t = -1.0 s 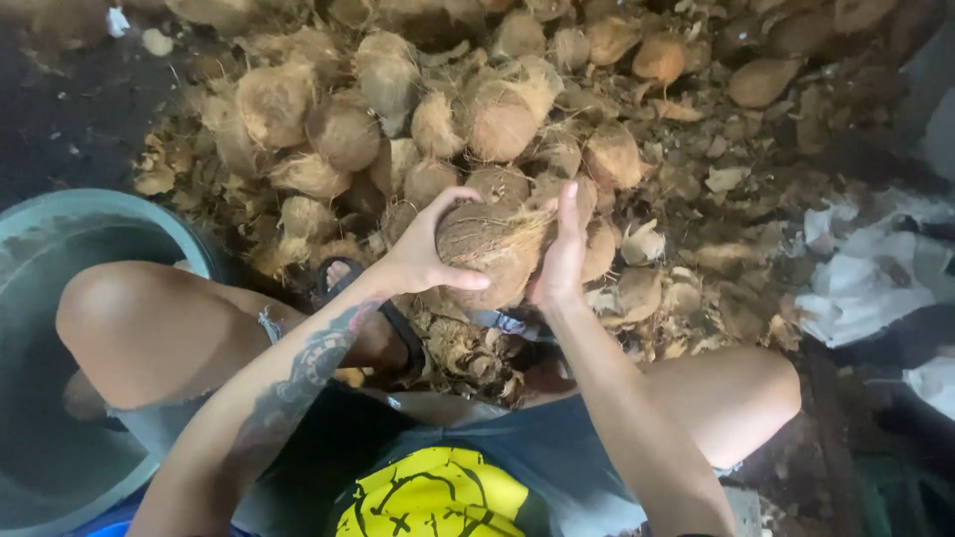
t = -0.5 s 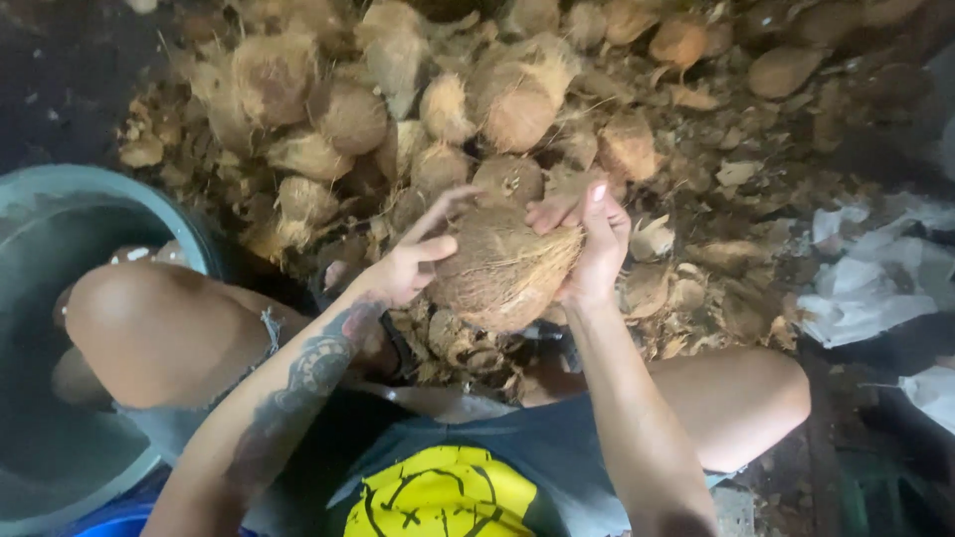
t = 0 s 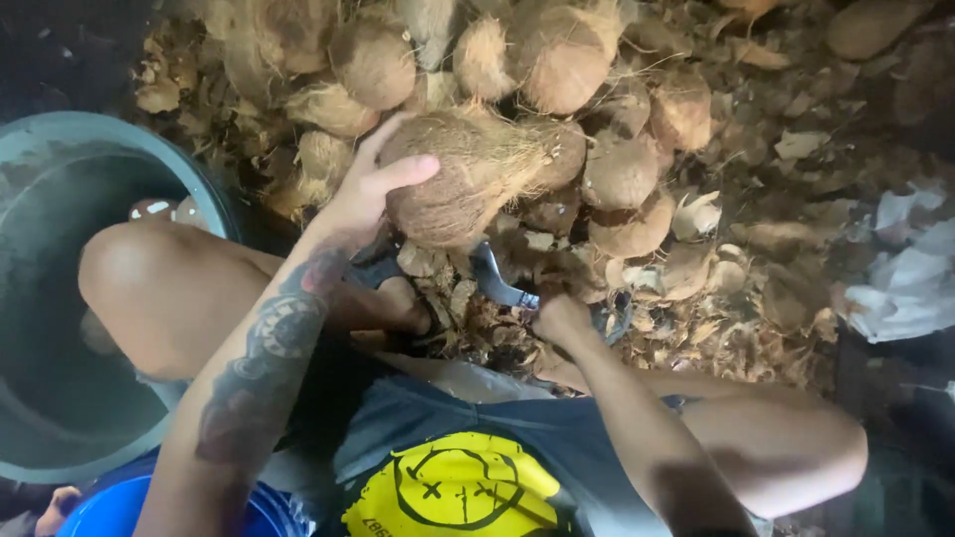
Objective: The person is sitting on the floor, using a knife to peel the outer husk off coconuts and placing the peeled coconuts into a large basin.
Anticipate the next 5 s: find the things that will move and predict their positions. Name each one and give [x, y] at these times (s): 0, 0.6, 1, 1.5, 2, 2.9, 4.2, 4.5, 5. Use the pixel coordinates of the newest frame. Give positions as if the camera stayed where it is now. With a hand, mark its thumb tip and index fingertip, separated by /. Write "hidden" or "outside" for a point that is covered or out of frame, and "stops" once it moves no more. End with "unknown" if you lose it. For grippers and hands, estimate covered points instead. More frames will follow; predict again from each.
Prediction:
brown fibrous coconut: [460, 176] [402, 131] [363, 112] [440, 185] [434, 186] [437, 212] [467, 236] [469, 229] [466, 225]
curved knife with dark handle: [503, 289] [503, 289] [503, 289] [503, 289] [503, 289] [512, 306] [573, 281] [585, 276] [537, 324]
curved piece of coconut husk: [515, 246] [491, 239] [479, 226] [776, 143] [769, 161] hidden hidden hidden hidden
left hand: [438, 170]/[422, 115] [406, 125]/[358, 70] [365, 100]/[316, 66] [449, 177]/[419, 147] [444, 178]/[411, 145] [450, 197]/[419, 172] [479, 239]/[452, 191] [474, 205]/[456, 186] [473, 222]/[456, 190]
right hand: [533, 322]/[540, 320] [523, 268]/[550, 235] [513, 220]/[520, 223] [779, 191]/[795, 180] [772, 199]/[765, 209] [537, 326]/[530, 301] [554, 330]/[549, 342] [558, 341]/[556, 347] [548, 373]/[546, 361]

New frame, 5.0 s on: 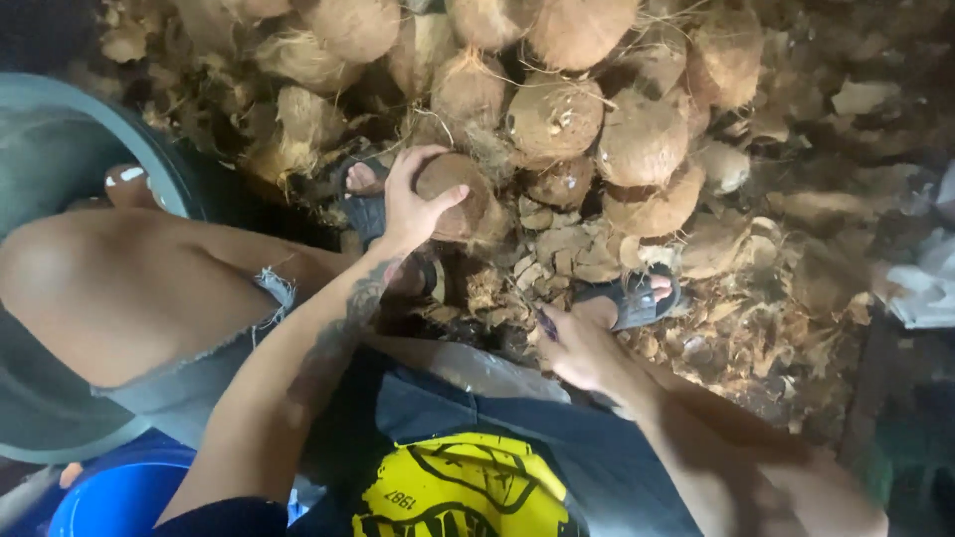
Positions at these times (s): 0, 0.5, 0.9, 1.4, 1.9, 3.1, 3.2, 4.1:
curved knife with dark handle: [534, 309] [532, 289] [533, 283] [536, 286] [554, 311] [540, 280] [545, 276] [554, 272]
left hand: [466, 194]/[446, 156] [453, 183]/[444, 154] [452, 183]/[442, 152] [448, 178]/[437, 152] [444, 180]/[434, 152] [462, 191]/[434, 148] [465, 194]/[428, 148] [438, 146]/[430, 144]
right hand: [544, 362]/[543, 347] [542, 336]/[545, 348] [536, 335]/[546, 319] [549, 331]/[557, 345] [536, 325]/[547, 353] [556, 324]/[557, 330] [577, 322]/[569, 321] [564, 281]/[578, 261]

